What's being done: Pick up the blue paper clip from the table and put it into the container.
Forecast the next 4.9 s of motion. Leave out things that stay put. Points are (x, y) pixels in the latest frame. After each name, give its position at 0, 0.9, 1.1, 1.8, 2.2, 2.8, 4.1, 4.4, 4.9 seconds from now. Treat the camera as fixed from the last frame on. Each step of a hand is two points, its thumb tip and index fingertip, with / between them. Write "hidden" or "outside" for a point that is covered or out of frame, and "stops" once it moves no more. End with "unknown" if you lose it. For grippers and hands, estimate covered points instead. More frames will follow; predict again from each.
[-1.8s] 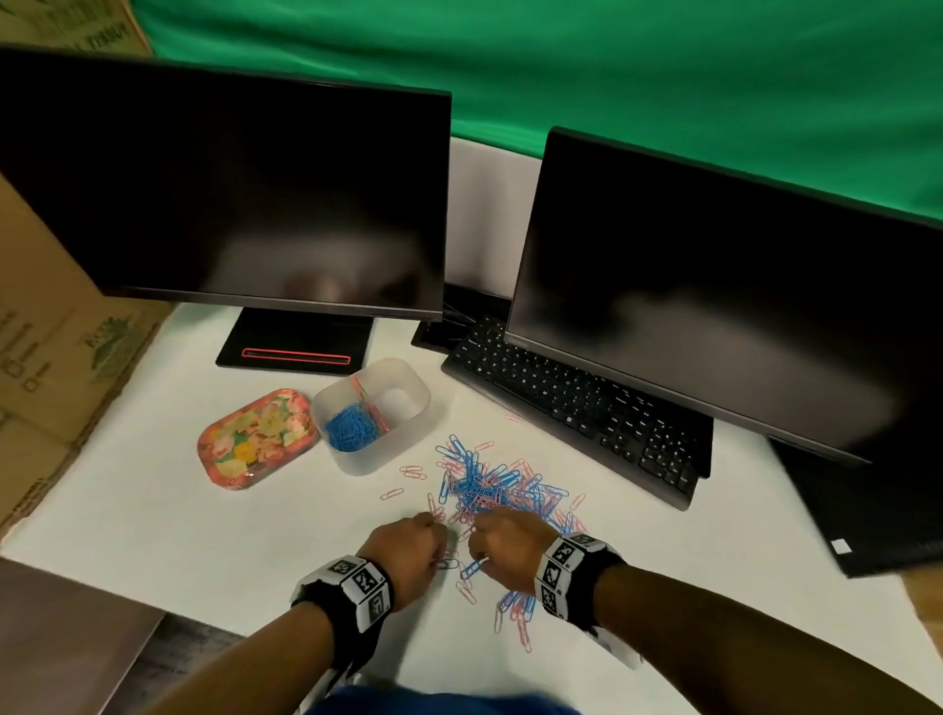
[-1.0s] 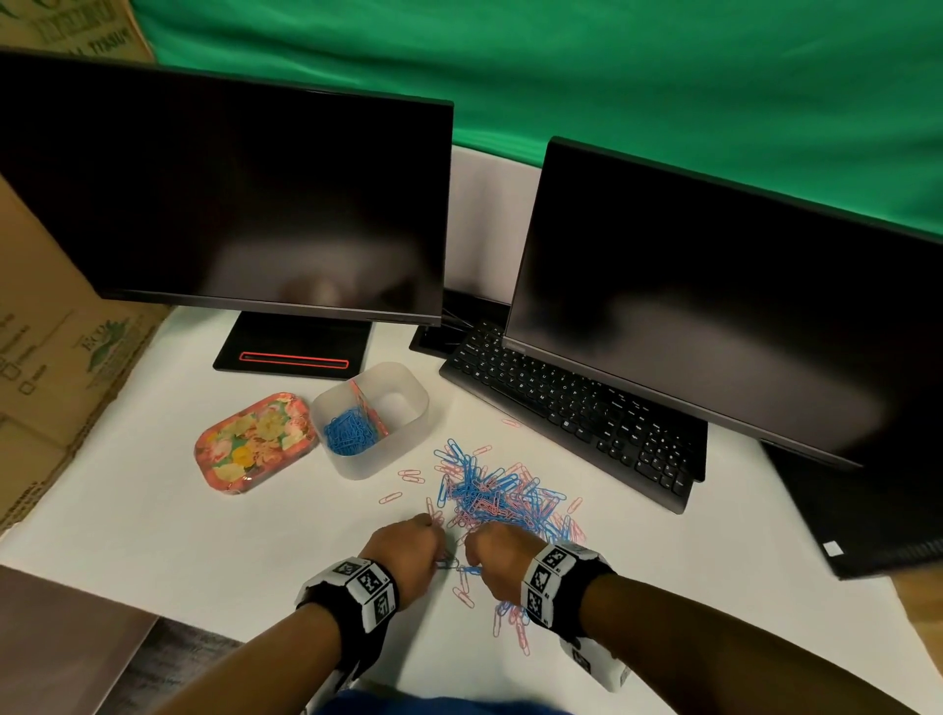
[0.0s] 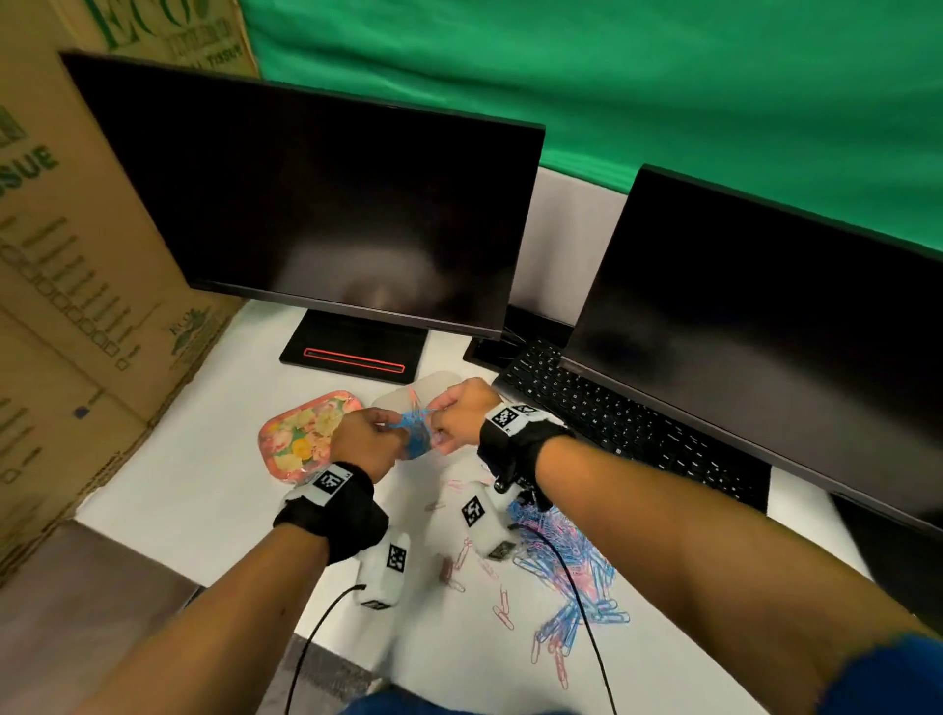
left hand: (404, 436)/(402, 424) (498, 515)/(520, 500) (488, 519)/(494, 519) (487, 508)/(496, 507) (479, 490)/(495, 481) (461, 507)/(470, 509) (487, 476)/(490, 475) (425, 424)/(428, 425) (406, 436)/(411, 422)
right hand: (434, 422)/(428, 419) (586, 562)/(569, 525) (603, 571)/(582, 557) (581, 553)/(578, 557) (548, 509)/(533, 502) (522, 498)/(513, 489) (515, 484)/(518, 481) (455, 447)/(458, 438) (456, 423)/(448, 412)

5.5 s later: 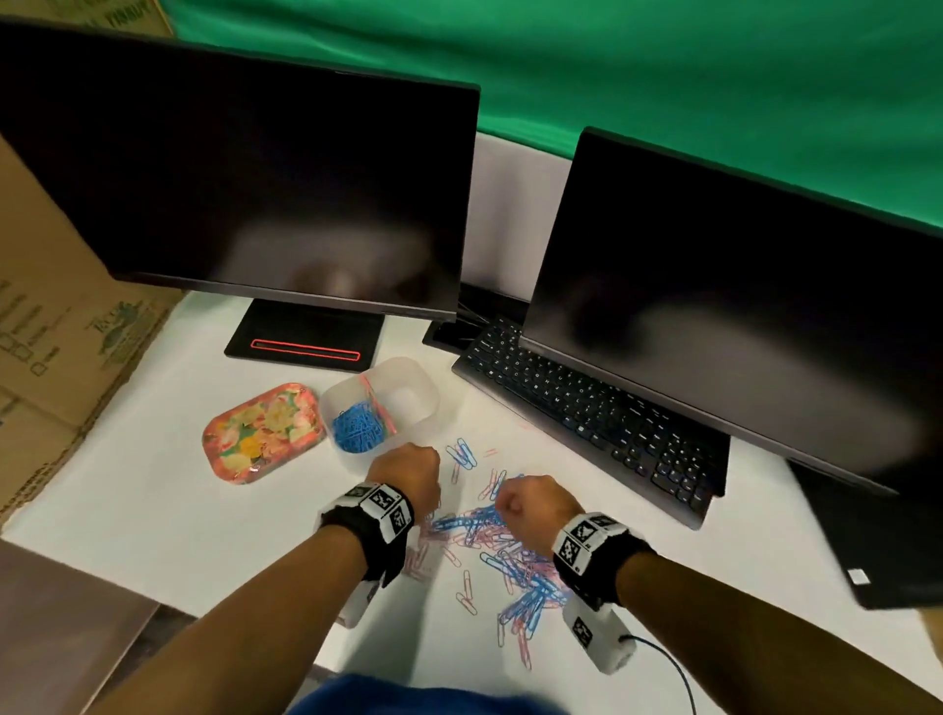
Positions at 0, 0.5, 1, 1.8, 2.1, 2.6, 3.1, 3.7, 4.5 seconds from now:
few blue paper clips: (461, 454) (461, 454) (461, 454) (461, 454) (461, 454) (461, 454) (461, 454) (474, 454) (370, 403)
left hand: (431, 479)/(426, 471) (413, 496)/(413, 494) (423, 482)/(444, 481) (507, 497)/(498, 489) (495, 483)/(499, 486) (493, 467)/(486, 505) (424, 472)/(440, 478) (386, 416)/(394, 418) (343, 374)/(346, 383)
right hand: (510, 511)/(498, 515) (471, 520)/(464, 507) (480, 503)/(477, 507) (480, 474)/(489, 492) (475, 466)/(486, 487) (494, 461)/(490, 473) (486, 449)/(483, 444) (486, 466)/(485, 449) (377, 405)/(371, 405)

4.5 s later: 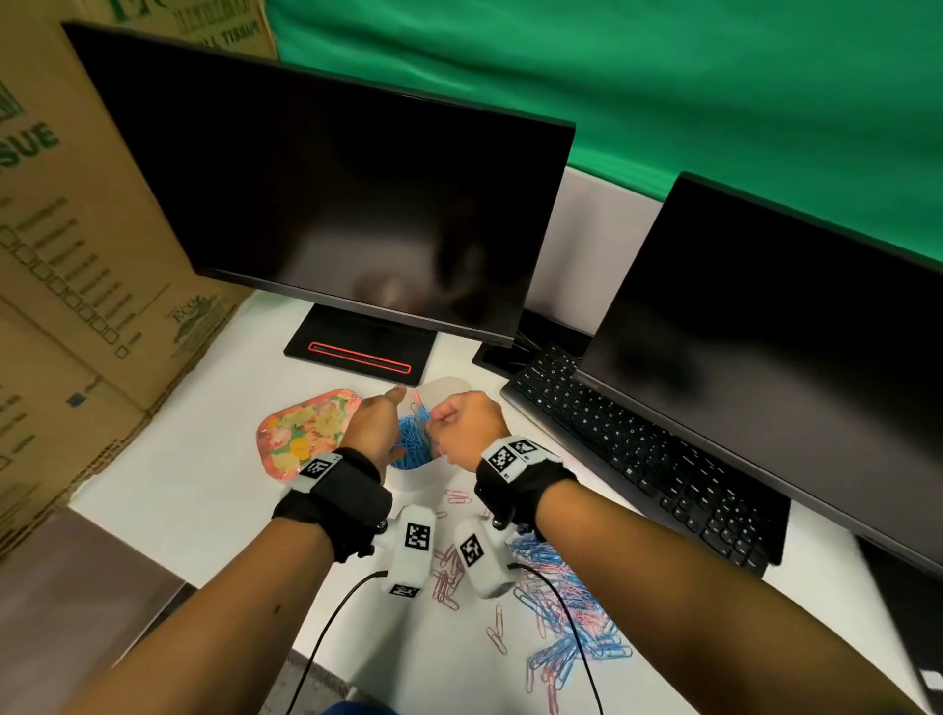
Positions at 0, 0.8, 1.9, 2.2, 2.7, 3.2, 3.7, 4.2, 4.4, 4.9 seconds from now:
left hand: (400, 390)/(400, 398) (531, 571)/(551, 547) (498, 633)/(516, 626) (513, 595)/(517, 596) (511, 566)/(530, 567) (516, 556)/(527, 549) (519, 549)/(535, 538) (540, 568)/(550, 569) (536, 571)/(549, 569) (532, 574)/(549, 567)
right hand: (429, 424)/(424, 424) (619, 579)/(611, 561) (594, 689)/(578, 637) (633, 619)/(618, 602) (613, 600)/(605, 603) (626, 583)/(624, 585) (622, 601)/(597, 580) (621, 583)/(610, 587) (616, 568)/(609, 571) (627, 542)/(610, 533)

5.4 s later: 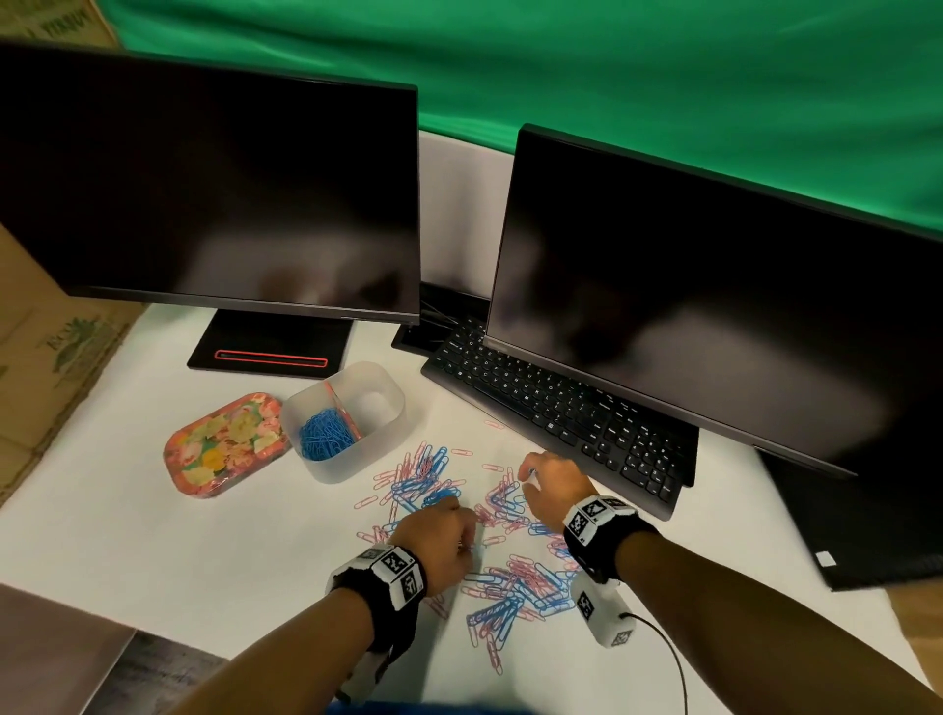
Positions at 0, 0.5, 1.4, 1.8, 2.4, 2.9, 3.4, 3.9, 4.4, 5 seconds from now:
bunch of blue paper clips: hidden hidden hidden hidden hidden (489, 478) (397, 440) hidden hidden hidden
left hand: (470, 548)/(469, 544) (453, 505)/(464, 493) (422, 498)/(439, 491) (436, 481)/(438, 486) (440, 503)/(443, 506) (434, 481)/(438, 472) (338, 429)/(352, 419) (309, 406)/(312, 402) (384, 498)/(396, 499) (392, 533)/(397, 534)
right hand: (530, 478)/(523, 476) (515, 493)/(511, 486) (537, 510)/(518, 493) (527, 495)/(512, 505) (504, 486)/(503, 476) (503, 478)/(497, 481) (384, 433)/(378, 430) (358, 393)/(348, 404) (455, 477)/(440, 484) (453, 510)/(440, 504)

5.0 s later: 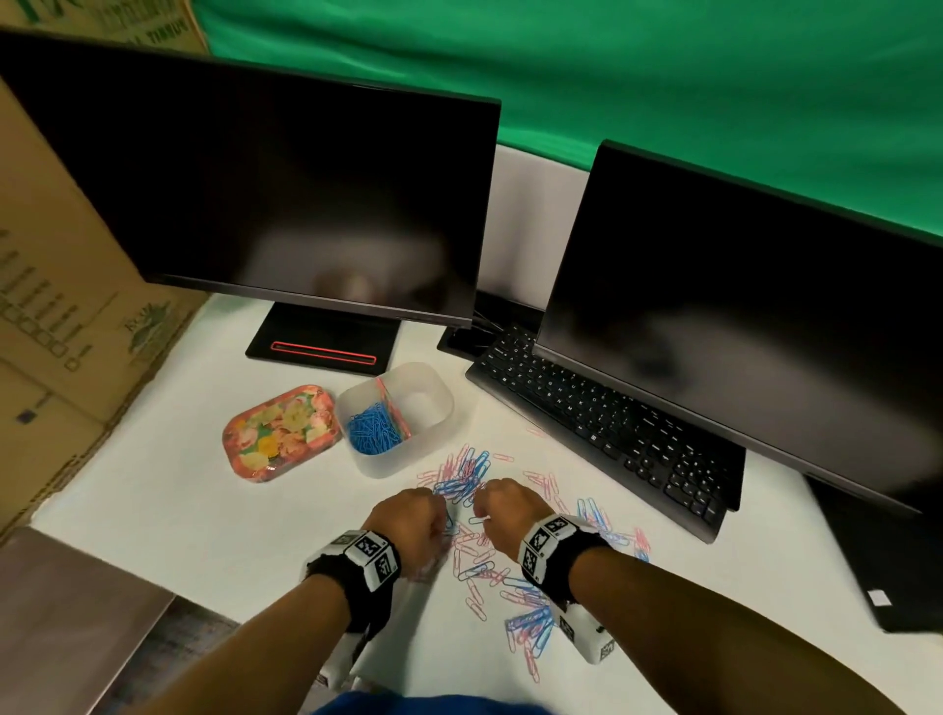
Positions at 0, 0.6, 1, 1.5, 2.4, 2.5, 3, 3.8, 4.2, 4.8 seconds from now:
bunch of blue paper clips: hidden hidden hidden hidden hidden (435, 486) (449, 469) (383, 424) hidden hidden
left hand: (436, 531)/(440, 533) (425, 490)/(440, 495) (439, 496)/(445, 495) (443, 511)/(444, 507) (441, 477)/(451, 469) (445, 469)/(453, 460) (433, 433)/(465, 446) (375, 382)/(373, 393) (514, 548)/(521, 554) (498, 553)/(501, 543)
right hand: (495, 514)/(482, 507) (502, 496)/(492, 502) (557, 494)/(545, 491) (480, 559)/(475, 556) (488, 496)/(480, 501) (488, 476)/(480, 477) (456, 430)/(448, 444) (557, 477)/(546, 487) (561, 581)/(551, 586) (551, 590)/(544, 585)

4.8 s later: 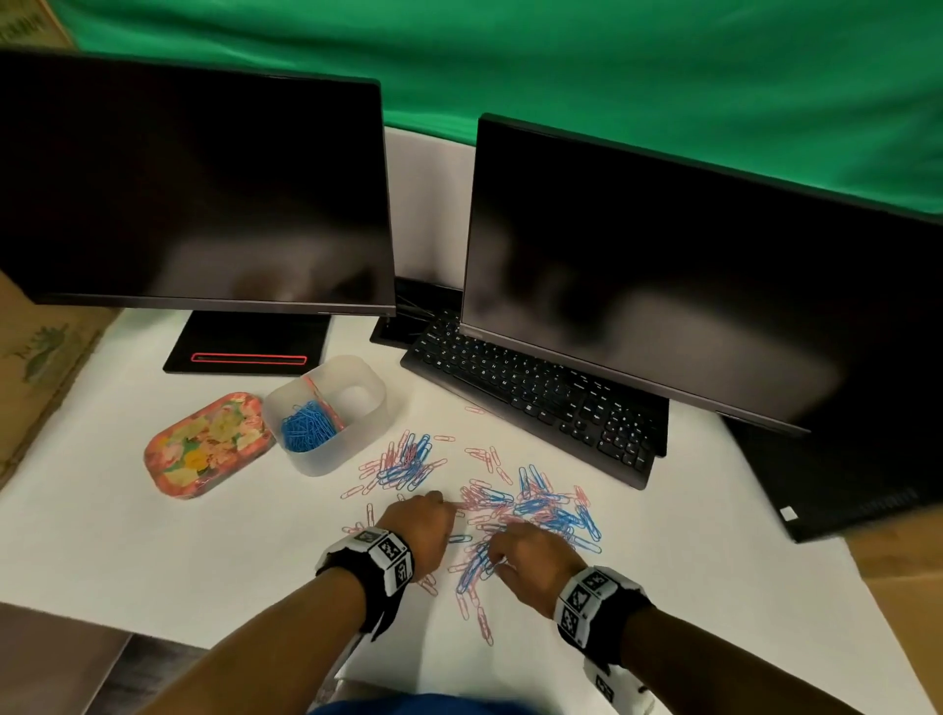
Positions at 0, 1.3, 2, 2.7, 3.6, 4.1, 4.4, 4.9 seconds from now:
bunch of blue paper clips: hidden (516, 527) (492, 512) (467, 496) hidden hidden hidden hidden
left hand: (443, 529)/(447, 520) (452, 508)/(455, 507) (453, 518)/(461, 525) (390, 431)/(399, 451) (273, 362)/(280, 381) (454, 520)/(469, 523) (455, 564)/(465, 566) (447, 537)/(451, 544)
right hand: (496, 555)/(491, 552) (520, 520)/(504, 516) (499, 548)/(492, 540) (457, 479)/(449, 486) (299, 384)/(299, 382) (491, 489)/(476, 498) (495, 535)/(486, 529) (503, 530)/(487, 532)

